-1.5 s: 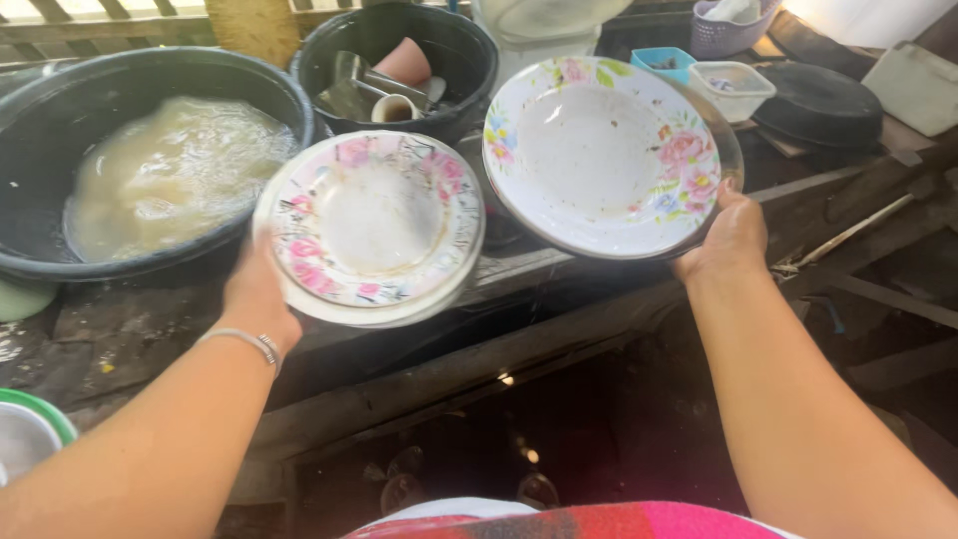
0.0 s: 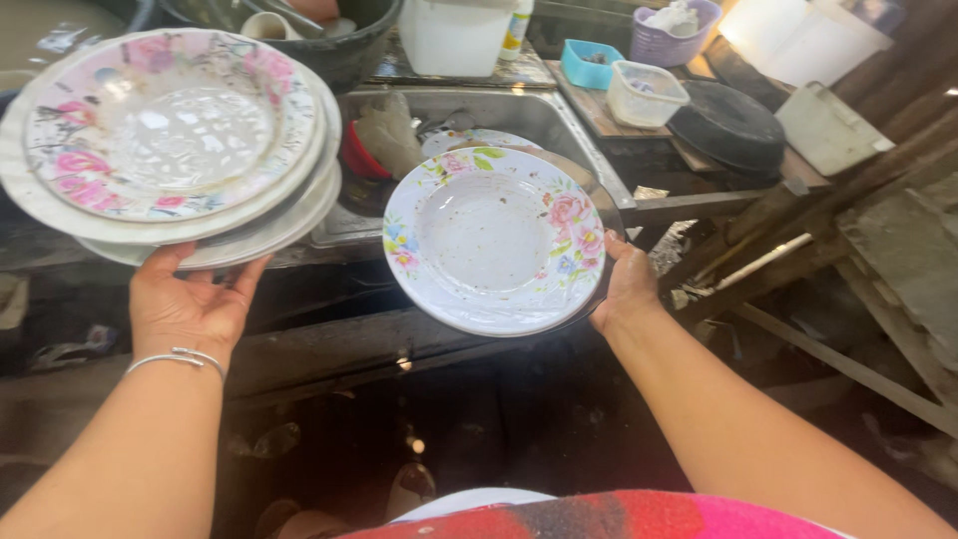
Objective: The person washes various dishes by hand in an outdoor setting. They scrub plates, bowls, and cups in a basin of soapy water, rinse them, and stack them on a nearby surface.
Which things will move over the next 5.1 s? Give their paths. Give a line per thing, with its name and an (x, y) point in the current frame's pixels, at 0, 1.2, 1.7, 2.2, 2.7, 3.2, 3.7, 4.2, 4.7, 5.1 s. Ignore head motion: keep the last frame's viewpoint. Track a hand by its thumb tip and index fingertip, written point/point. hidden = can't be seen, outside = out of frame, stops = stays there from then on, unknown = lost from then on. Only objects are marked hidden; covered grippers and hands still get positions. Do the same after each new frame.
stack of plates with pink rose plate on top: (172, 138) (94, 115) (191, 160) (201, 156) stops
floral plate stacked on brown glass plate: (498, 240) (282, 309) stops
white plate with colorful flowers: (476, 142) (476, 142) (476, 142) (476, 142) (476, 142) (497, 151) (536, 86) (540, 22) outside outside
plain white plate: hidden (523, 189) (523, 189) (523, 189) (523, 189) (523, 189) (523, 189) (510, 192) (519, 158) (524, 84)
left hand: (189, 244)/(181, 225) outside/(59, 190) (83, 201)/(128, 210) (102, 157)/(27, 121) (262, 90)/(246, 45) (444, 91)/(444, 81) (480, 72)/(480, 13) (483, 22)/outside outside outside
right hand: (604, 230)/(585, 224) (362, 91)/(364, 120) (311, 112)/(308, 127) (318, 138)/(321, 167) (506, 182)/(509, 181) (528, 176)/(534, 181) (571, 102)/(578, 95) (555, 173)/(561, 190) (548, 149)/(560, 133) (554, 78)/(547, 46)

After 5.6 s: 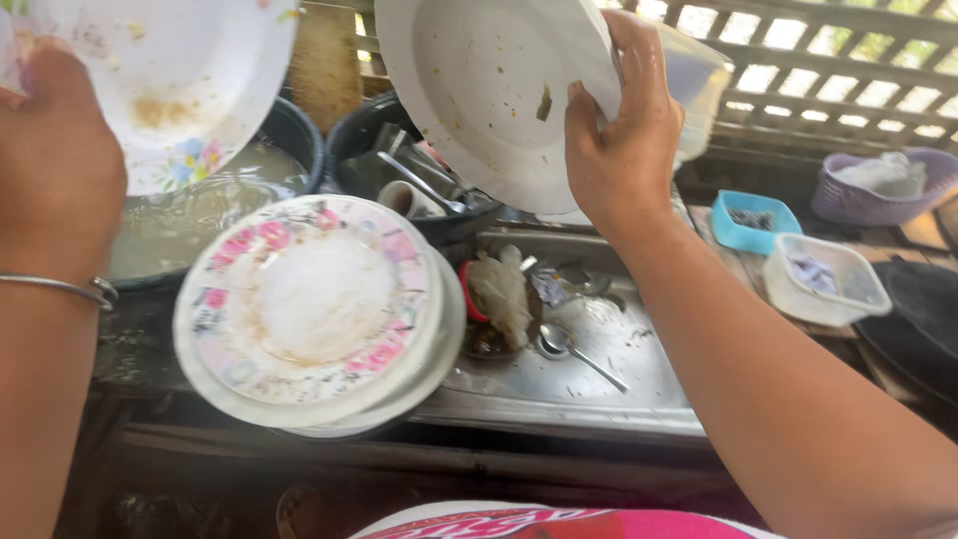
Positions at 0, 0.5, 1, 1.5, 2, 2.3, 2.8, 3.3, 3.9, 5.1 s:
white plate with colorful flowers: (165, 67) (167, 208) (232, 234) (206, 221) (201, 193) (214, 191) (180, 177) outside outside outside
plain white plate: (501, 90) (245, 49) (234, 52) (233, 48) (260, 43) (274, 39) (218, 46) (205, 185) (218, 229) (168, 182)
left hand: (72, 69)/(84, 112) (111, 209)/(76, 188) (181, 246)/(128, 238) (155, 235)/(102, 224) (161, 199)/(113, 194) (193, 204)/(171, 201) (140, 168)/(138, 179) outside outside outside
right hand: (580, 93)/(598, 23) (341, 49)/outside (329, 43)/outside (326, 39)/outside (349, 42)/outside (362, 47)/outside (314, 43)/outside (242, 154)/(248, 118) (248, 202)/(282, 190) (183, 125)/(199, 126)

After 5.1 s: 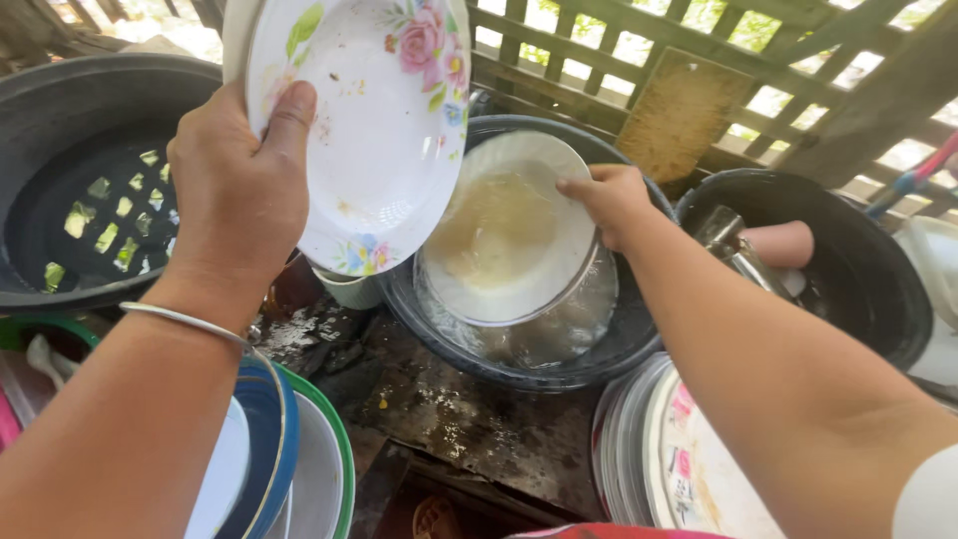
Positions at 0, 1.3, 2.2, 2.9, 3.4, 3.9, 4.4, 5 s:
white plate with colorful flowers: (359, 120) (828, 382) (785, 468) stops
plain white plate: (509, 228) outside hidden hidden hidden hidden hidden hidden
brown translucent glass plate: hidden hidden hidden (794, 450) (957, 482) outside (951, 266) (525, 257)
left hand: (309, 81)/(300, 91) (722, 339)/(663, 264) (929, 473)/(939, 397) outside outside outside (749, 176)/(734, 181) (469, 295)/(471, 280)
right hand: (562, 179)/(564, 179) outside outside/(956, 448) (811, 469)/(789, 463) outside outside outside (837, 274)/(872, 228)

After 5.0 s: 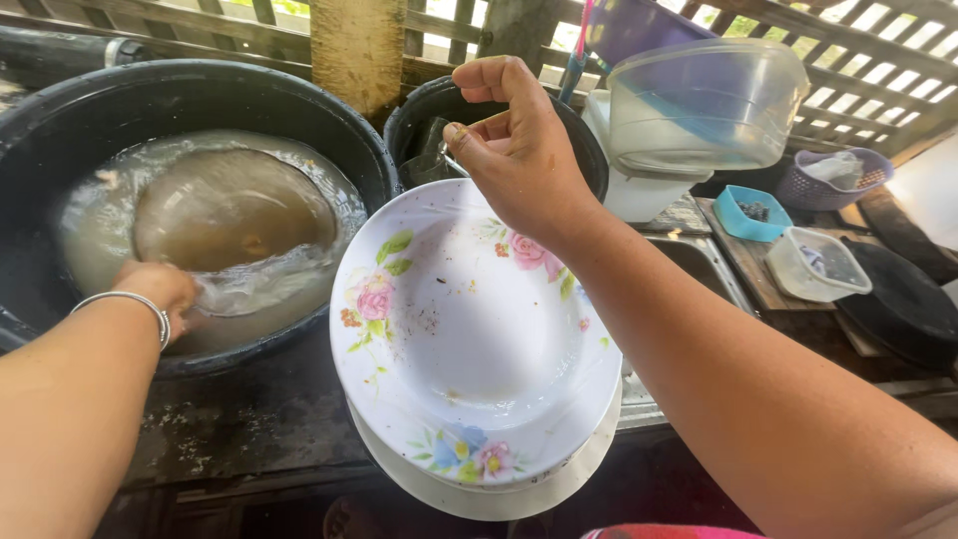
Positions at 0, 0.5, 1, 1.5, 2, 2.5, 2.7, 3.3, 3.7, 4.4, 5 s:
brown translucent glass plate: (235, 222) (194, 207) (142, 201) outside outside outside outside hidden hidden hidden hidden
small red bowl with white inside: (575, 312) (575, 312) (575, 312) (575, 312) (575, 312) (575, 312) (575, 312) (575, 312) (575, 312) (602, 291) (726, 267)
left hand: (191, 288)/(191, 270) (177, 274)/(180, 263) (74, 244)/(39, 201) outside outside outside outside (543, 140)/(531, 110) (751, 229)/(742, 203) (670, 285)/(645, 259) (764, 264)/(690, 230)
right hand: (451, 132)/(463, 80) (446, 121)/(454, 75) (289, 137)/(286, 81) outside outside outside outside (542, 125)/(525, 107) (691, 256)/(678, 245) (626, 289)/(620, 268) (696, 235)/(699, 228)

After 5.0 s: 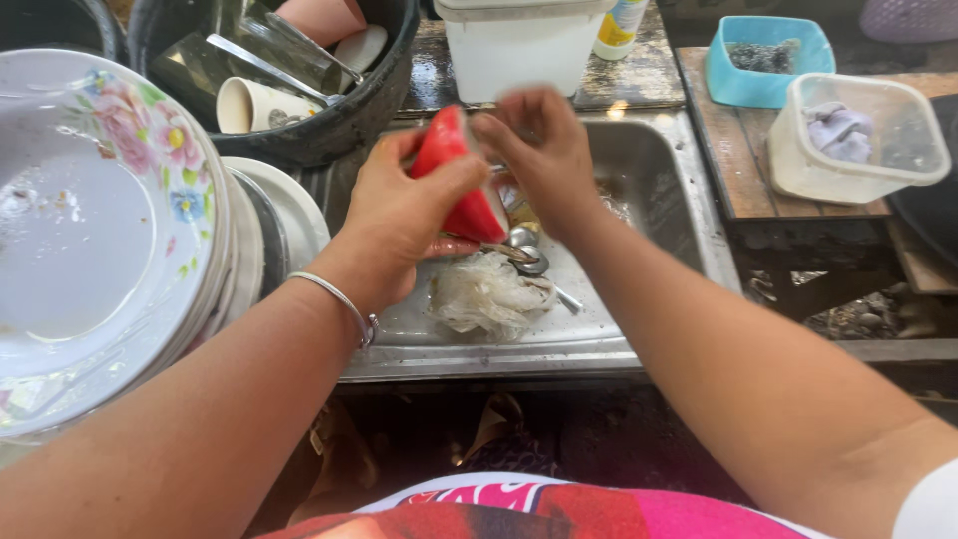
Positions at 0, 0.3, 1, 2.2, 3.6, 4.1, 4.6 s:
small red bowl with white inside: (461, 177) (420, 172) (415, 145) (386, 165) (404, 136) (422, 143) (410, 147)
crumpled clear plastic bag: (486, 295) (480, 303) (494, 285) (623, 207) stops
bunch of metal spoons: hidden (537, 177) (537, 177) (456, 281) (514, 243) (494, 152) (474, 162)
left hand: (480, 167)/(430, 125) (410, 149)/(406, 144) (406, 121)/(385, 121) (375, 135)/(382, 139) (387, 113)/(405, 125) (408, 127)/(409, 136) (395, 126)/(402, 139)
right hand: (493, 135)/(508, 123) (503, 302)/(489, 273) (509, 319)/(507, 256) (478, 288)/(474, 286) (560, 262)/(552, 266) (492, 205)/(512, 178) (451, 219)/(450, 178)

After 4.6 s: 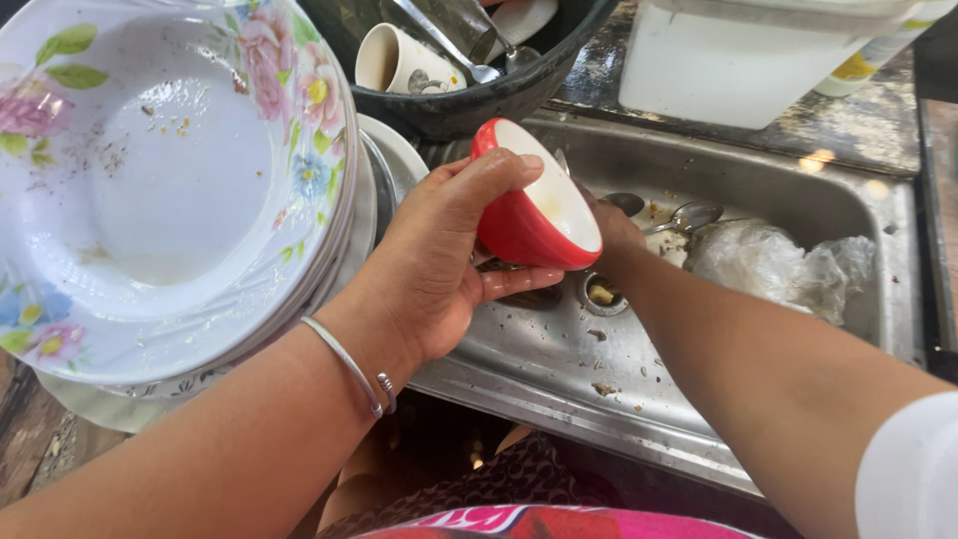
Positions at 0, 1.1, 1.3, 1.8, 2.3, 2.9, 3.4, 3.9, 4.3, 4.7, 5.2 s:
small red bowl with white inside: (536, 198) (545, 207) (532, 193) outside outside outside (86, 51) (217, 109) outside outside outside
bunch of metal spoons: (606, 205) (655, 209) (649, 211) (240, 29) outside (44, 74) outside outside hidden hidden hidden
left hand: (525, 159)/(528, 159) (527, 174)/(535, 167) (515, 153)/(528, 143) outside outside outside (53, 46)/(52, 19) (180, 105)/(207, 88) (60, 6)/outside outside outside
right hand: (551, 239)/(565, 191) (631, 226)/(658, 237) (631, 232)/(663, 200) (480, 83)/(497, 103) outside (226, 97)/(238, 105) outside (488, 37)/(491, 45) outside outside outside

